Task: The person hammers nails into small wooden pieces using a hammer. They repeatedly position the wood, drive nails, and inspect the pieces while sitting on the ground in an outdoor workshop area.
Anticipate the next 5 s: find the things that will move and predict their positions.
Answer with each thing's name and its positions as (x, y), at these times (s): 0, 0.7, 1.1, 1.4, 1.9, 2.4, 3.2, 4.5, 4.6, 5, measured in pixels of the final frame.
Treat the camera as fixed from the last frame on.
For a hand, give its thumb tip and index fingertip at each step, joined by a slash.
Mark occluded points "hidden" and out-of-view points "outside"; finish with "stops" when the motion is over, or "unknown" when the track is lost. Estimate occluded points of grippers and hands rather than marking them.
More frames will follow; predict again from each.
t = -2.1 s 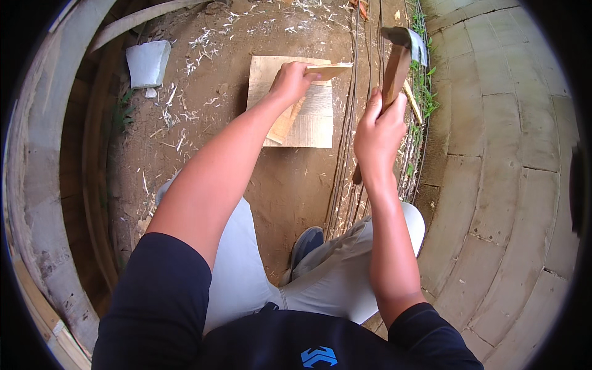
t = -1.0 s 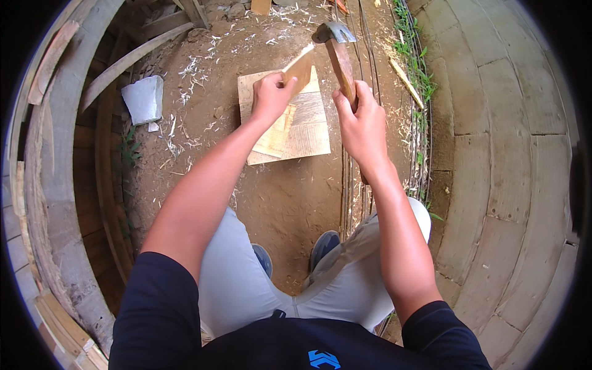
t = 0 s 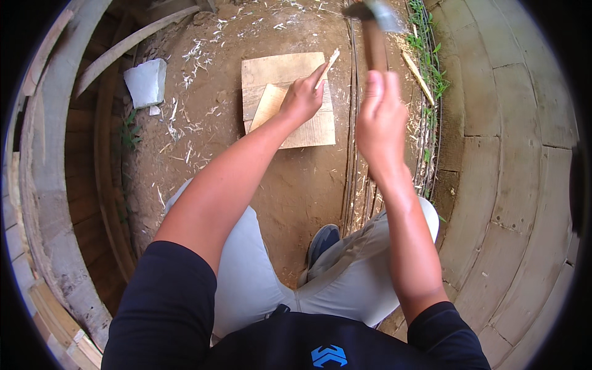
claw hammer with wooden handle: (376, 57) (412, 62) (383, 77) (364, 80) (362, 83) (354, 88) (365, 69) (346, 85) (344, 89) (359, 73)
small thin wooden board: (326, 71) (328, 70) (306, 74) (301, 69) (306, 76) (296, 79) (297, 82) (294, 83) (300, 81) (304, 71)
left hand: (325, 85)/(325, 67) (318, 88)/(327, 64) (302, 94)/(329, 64) (303, 91)/(332, 60) (298, 62)/(277, 54) (286, 73)/(273, 78) (285, 81)/(276, 93) (281, 80)/(272, 92) (283, 80)/(274, 93) (288, 68)/(278, 69)
right hand: (371, 76)/(373, 89) (392, 73)/(389, 94) (340, 79)/(362, 87) (333, 78)/(348, 82) (337, 83)/(352, 83) (348, 99)/(349, 100) (354, 81)/(356, 90) (336, 97)/(344, 106) (334, 99)/(341, 108) (337, 80)/(345, 87)

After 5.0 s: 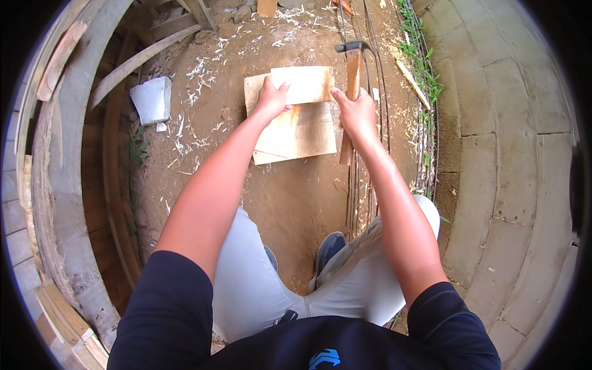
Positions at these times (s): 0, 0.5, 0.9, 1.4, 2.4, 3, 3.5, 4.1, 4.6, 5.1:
claw hammer with wooden handle: (353, 83) (373, 47) (321, 54) (352, 68) (361, 70) (336, 86) (337, 80) (340, 88) (347, 77) (345, 82)
small thin wooden board: (302, 85) (328, 72) (311, 88) (309, 79) (304, 71) (304, 77) (306, 76) (309, 76) (306, 73) (312, 73)
left hand: (288, 83)/(278, 85) (303, 87)/(275, 47) (308, 86)/(304, 74) (305, 84)/(294, 82) (305, 82)/(297, 86) (306, 84)/(299, 88) (307, 84)/(300, 86) (308, 85)/(302, 85) (304, 85)/(295, 85) (308, 85)/(300, 87)
right hand: (334, 91)/(341, 97) (338, 72)/(359, 64) (320, 83)/(337, 73) (342, 85)/(356, 93) (348, 90)/(357, 105) (341, 100)/(351, 109) (340, 97)/(351, 105) (340, 108)/(349, 114) (342, 96)/(351, 105) (346, 95)/(355, 103)

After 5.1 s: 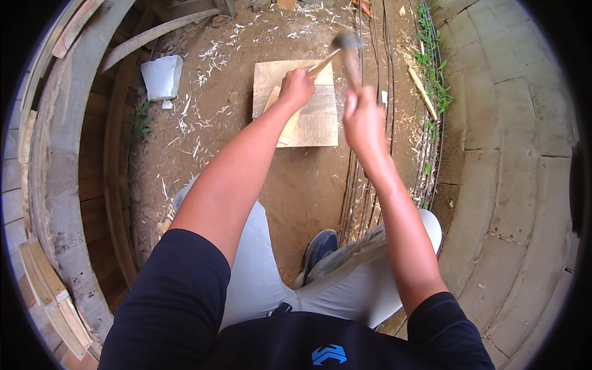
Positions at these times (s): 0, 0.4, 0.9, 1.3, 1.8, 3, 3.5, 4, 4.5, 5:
claw hammer with wooden handle: (353, 76) (356, 78) (369, 66) (355, 78) (371, 64) (376, 70) (349, 76) (359, 73) (367, 80) (375, 79)
small thin wooden board: (321, 66) (319, 67) (316, 64) (319, 68) (313, 65) (317, 85) (302, 90) (312, 91) (337, 81) (317, 78)
left hand: (316, 78)/(308, 79) (314, 76)/(305, 78) (313, 76)/(301, 80) (313, 77)/(305, 79) (307, 78)/(303, 77) (310, 90)/(309, 78) (293, 91)/(296, 83) (303, 92)/(307, 52) (336, 95)/(330, 83) (315, 86)/(307, 85)
right hand: (352, 89)/(361, 98) (354, 89)/(361, 95) (355, 83)/(362, 93) (354, 86)/(362, 94) (356, 78)/(365, 88) (345, 64)/(359, 69) (318, 89)/(334, 81) (328, 79)/(345, 76) (346, 69)/(347, 79) (371, 93)/(374, 107)

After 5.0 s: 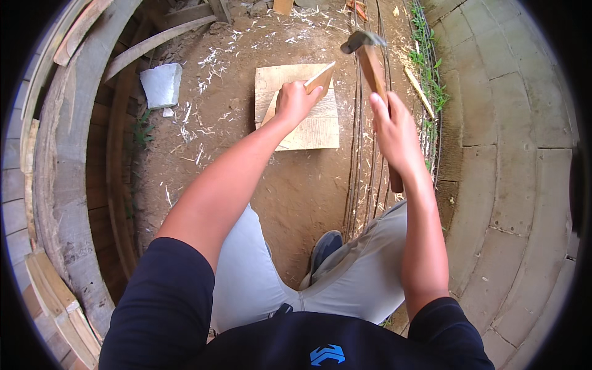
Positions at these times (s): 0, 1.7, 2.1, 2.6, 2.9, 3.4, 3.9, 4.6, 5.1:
claw hammer with wooden handle: (376, 83) (354, 112) (360, 110) (398, 90) (381, 106) (358, 89) (312, 96) (363, 100) (352, 102)
small thin wooden board: (319, 82) (327, 96) (332, 96) (333, 92) (335, 95) (317, 117) (320, 108) (325, 93) (325, 90)
left hand: (318, 91)/(309, 89) (331, 99)/(331, 92) (328, 103)/(334, 93) (328, 103)/(333, 93) (330, 102)/(333, 94) (322, 104)/(325, 100) (303, 92)/(302, 88) (319, 99)/(323, 91) (324, 98)/(325, 89)
right hand: (373, 97)/(376, 110) (356, 128)/(364, 135) (361, 129)/(370, 139) (377, 117)/(384, 126) (369, 127)/(375, 138) (339, 119)/(342, 111) (280, 111)/(329, 99) (358, 102)/(354, 117) (355, 113)/(363, 125)

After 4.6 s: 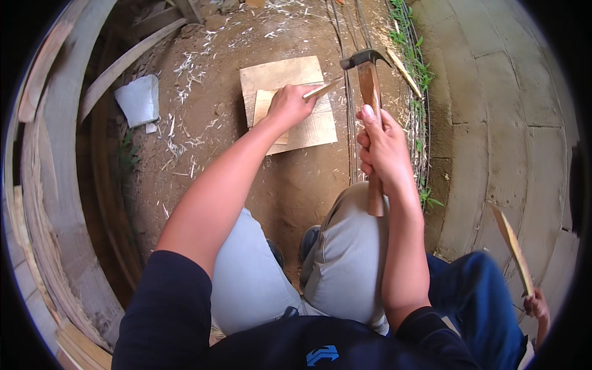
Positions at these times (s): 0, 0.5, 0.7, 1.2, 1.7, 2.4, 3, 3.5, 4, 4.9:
claw hammer with wooden handle: (372, 104) (360, 105) (382, 89) (351, 115) (385, 100) (362, 113) (385, 101) (373, 96) (362, 111) (382, 107)
small thin wooden board: (322, 90) (321, 87) (325, 86) (321, 88) (328, 85) (332, 89) (332, 85) (327, 84) (325, 88) (317, 71)
left hand: (317, 97)/(318, 88) (322, 96)/(320, 85) (324, 96)/(325, 87) (321, 96)/(322, 88) (323, 98)/(322, 89) (322, 100)/(325, 91) (325, 97)/(325, 89) (319, 93)/(322, 85) (322, 95)/(326, 86) (308, 89)/(336, 77)
right hand: (368, 106)/(363, 121) (365, 118)/(372, 127) (369, 114)/(375, 123) (350, 128)/(361, 132) (361, 123)/(368, 131) (358, 126)/(367, 132) (366, 116)/(373, 123) (365, 112)/(369, 118) (361, 116)/(366, 126) (353, 105)/(368, 108)

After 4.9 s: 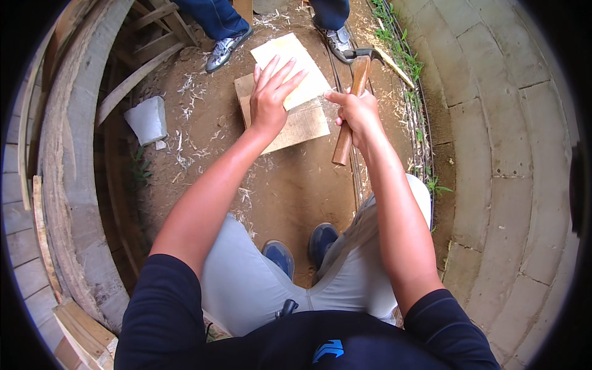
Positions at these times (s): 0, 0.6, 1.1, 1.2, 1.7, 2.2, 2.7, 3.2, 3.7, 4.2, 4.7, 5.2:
claw hammer with wooden handle: (356, 92) (349, 98) (357, 102) (358, 101) (348, 111) (353, 98) (348, 81) (342, 89) (359, 85) (332, 101) (325, 100) (343, 102)
small thin wooden board: (291, 71) (298, 76) (314, 95) (309, 93) (291, 82) (310, 100) (305, 101) (306, 89) (310, 88) (314, 89) (314, 93) (323, 91)
left hand: (287, 89)/(308, 72) (289, 93)/(313, 76) (304, 102)/(312, 87) (304, 103)/(303, 91) (283, 74)/(274, 61) (293, 91)/(276, 59) (307, 103)/(296, 99) (307, 94)/(297, 92) (311, 99)/(304, 97) (315, 101)/(310, 96) (314, 103)/(312, 94) (319, 104)/(318, 93)
right hand: (328, 95)/(343, 95) (318, 96)/(336, 97) (331, 95)/(338, 97) (334, 95)/(341, 97) (322, 104)/(329, 109) (324, 102)/(344, 102) (325, 98)/(341, 91) (334, 96)/(340, 108) (355, 100)/(355, 118) (330, 111)/(339, 125) (329, 108)/(338, 121) (339, 113)/(347, 125)

